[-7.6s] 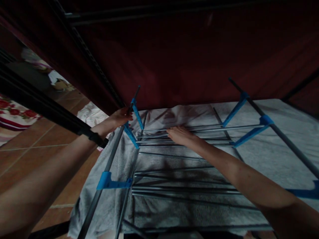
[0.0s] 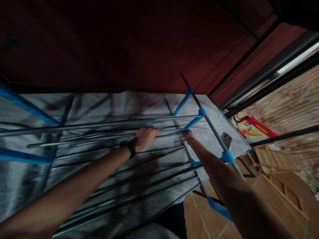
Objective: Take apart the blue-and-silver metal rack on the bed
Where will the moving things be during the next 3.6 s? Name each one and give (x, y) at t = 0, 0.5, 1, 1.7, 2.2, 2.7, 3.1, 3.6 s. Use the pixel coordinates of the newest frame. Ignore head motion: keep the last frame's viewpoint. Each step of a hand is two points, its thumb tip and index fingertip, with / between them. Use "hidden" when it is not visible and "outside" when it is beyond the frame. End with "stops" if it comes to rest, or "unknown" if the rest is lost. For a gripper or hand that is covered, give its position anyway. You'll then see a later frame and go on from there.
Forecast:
blue-and-silver metal rack: (135, 151) (131, 157) (132, 170) stops
silver metal rod: (130, 135) (130, 142) (137, 139) stops
left hand: (158, 137)/(158, 138) (157, 139)/(157, 140) (137, 142)/(141, 142) (80, 158)/(83, 157) (46, 161)/(41, 157) (43, 162)/(45, 161) stops
right hand: (178, 130)/(179, 132) (178, 133)/(178, 135) (153, 144)/(158, 150) (145, 143)/(144, 142) stops

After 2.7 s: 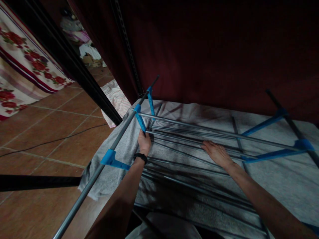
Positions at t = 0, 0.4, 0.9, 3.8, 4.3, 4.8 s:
right hand: (202, 146)/(203, 148) (203, 147)/(204, 148) (203, 146)/(202, 147) (231, 163)/(230, 167) (186, 148)/(181, 145) (183, 148)/(179, 148)

